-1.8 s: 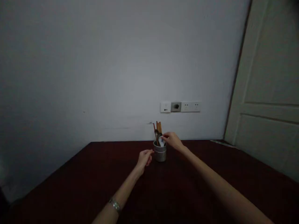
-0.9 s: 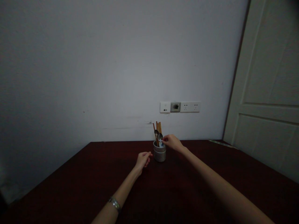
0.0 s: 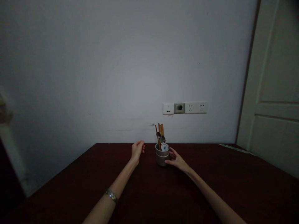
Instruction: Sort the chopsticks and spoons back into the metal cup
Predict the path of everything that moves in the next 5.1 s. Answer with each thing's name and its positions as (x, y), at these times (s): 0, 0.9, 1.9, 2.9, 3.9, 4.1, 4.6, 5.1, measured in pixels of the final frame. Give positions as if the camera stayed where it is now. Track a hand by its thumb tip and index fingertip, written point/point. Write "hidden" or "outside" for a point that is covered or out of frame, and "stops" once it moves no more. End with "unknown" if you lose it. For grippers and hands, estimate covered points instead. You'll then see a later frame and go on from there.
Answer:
left hand: (145, 140)/(145, 143) (159, 130)/(159, 132) (159, 128)/(159, 130) (161, 129)/(160, 131) (148, 152)/(149, 151) (149, 156)/(149, 153) (151, 160)/(150, 155) (151, 160)/(150, 155)
right hand: (166, 161)/(169, 147) (163, 163)/(165, 150) (164, 163)/(164, 150) (164, 163)/(164, 150) (163, 165)/(165, 149) (165, 167)/(168, 149) (185, 166)/(182, 155) (186, 170)/(183, 164)

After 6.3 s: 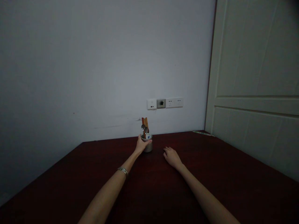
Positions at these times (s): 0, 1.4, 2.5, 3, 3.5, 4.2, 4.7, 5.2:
metal cup: (148, 144) (89, 158) (84, 163) stops
white ceramic spoon: (148, 136) (148, 136) (148, 136) (148, 136) (148, 136) (148, 136) (86, 154) (85, 153)
left hand: (151, 141)/(142, 134) (94, 153)/(85, 148) (87, 159)/(79, 153) (86, 170)/(78, 153) (69, 158)/(71, 156) (77, 148)/(79, 147) (82, 148)/(83, 149) (81, 149)/(82, 149)
right hand: (165, 153)/(164, 150) (165, 154)/(165, 151) (166, 155)/(165, 151) (167, 157)/(166, 153) (162, 149)/(161, 149) (94, 139)/(94, 140) (87, 148)/(86, 149) (86, 150)/(86, 151)

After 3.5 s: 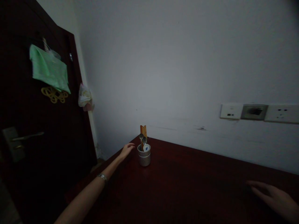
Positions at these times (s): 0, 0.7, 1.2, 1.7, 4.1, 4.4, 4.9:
white ceramic spoon: (147, 148) (147, 148) (147, 148) (147, 147) (164, 152) stops
left hand: (135, 146)/(135, 145) (139, 139)/(140, 139) (142, 141)/(143, 142) (142, 141)/(142, 142) (145, 139)/(145, 142) (145, 139)/(145, 142) (141, 139)/(142, 140)
right hand: (251, 188)/(246, 185) (156, 139)/(154, 139) (149, 144)/(147, 145) (148, 146)/(147, 146) (169, 149)/(169, 149) (169, 151)/(169, 151) (168, 151)/(169, 152)

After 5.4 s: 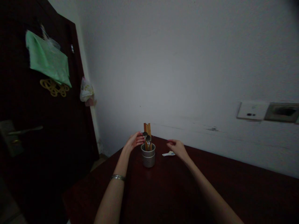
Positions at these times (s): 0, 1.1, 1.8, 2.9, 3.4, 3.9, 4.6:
long thin metal spoon: (145, 138) (146, 140) (136, 123) (139, 146) (138, 147) (132, 154) (132, 154)
left hand: (141, 133)/(142, 135) (147, 142)/(146, 144) (136, 119)/(135, 120) (137, 148)/(138, 150) (135, 149)/(136, 146) (138, 158)/(141, 157) (138, 158)/(140, 157)
right hand: (168, 145)/(167, 141) (147, 165)/(151, 152) stops

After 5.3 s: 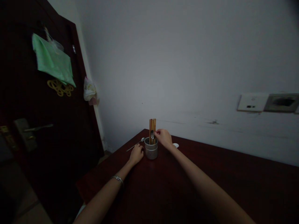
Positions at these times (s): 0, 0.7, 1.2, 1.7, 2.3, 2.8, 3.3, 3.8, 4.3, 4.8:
metal tablespoon: (152, 137) (163, 123) (169, 148) (163, 170) (144, 171) stops
reddish-brown wooden chopstick: hidden hidden hidden hidden hidden hidden hidden hidden (150, 131) (146, 122)
light wooden chopstick: hidden hidden hidden hidden hidden hidden hidden hidden (149, 132) (145, 124)
left hand: (142, 151)/(144, 150) (140, 142)/(141, 143) (170, 152)/(166, 151) (165, 176)/(162, 177) (143, 174)/(143, 175) (143, 176)/(146, 174) (138, 155)/(143, 157) (148, 129)/(147, 127) (152, 131)/(153, 131) (147, 116)/(146, 115)
right hand: (155, 132)/(156, 134) (172, 113)/(171, 115) (180, 134)/(179, 137) (177, 161)/(175, 163) (179, 184)/(171, 179) (178, 189)/(170, 185) (179, 189)/(171, 186) (180, 193)/(172, 191) stops

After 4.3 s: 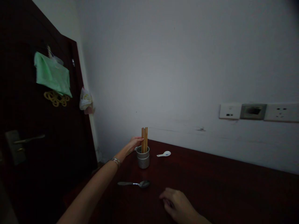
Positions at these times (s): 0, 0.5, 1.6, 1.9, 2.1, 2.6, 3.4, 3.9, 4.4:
reddish-brown wooden chopstick: (143, 139) (138, 131) (155, 156) (162, 156) (170, 157) (179, 154) (176, 154) (177, 156) (177, 156)
light wooden chopstick: (142, 141) (138, 132) (154, 156) (162, 156) (165, 160) (162, 187) (165, 188) stops
left hand: (145, 139)/(145, 140) (139, 125)/(138, 125) (155, 140)/(154, 141) (161, 141)/(160, 142) (164, 143)/(164, 145) (167, 170)/(164, 160) (165, 170)/(165, 162) (151, 132)/(151, 129) (146, 140)/(146, 138)
right hand: (168, 203)/(160, 201) (169, 204)/(160, 201) (156, 158)/(156, 156) (162, 158)/(163, 155) (170, 160)/(170, 158) (184, 158)/(181, 158) (179, 155)/(178, 154) (188, 157)/(185, 155) (187, 158)/(185, 155)

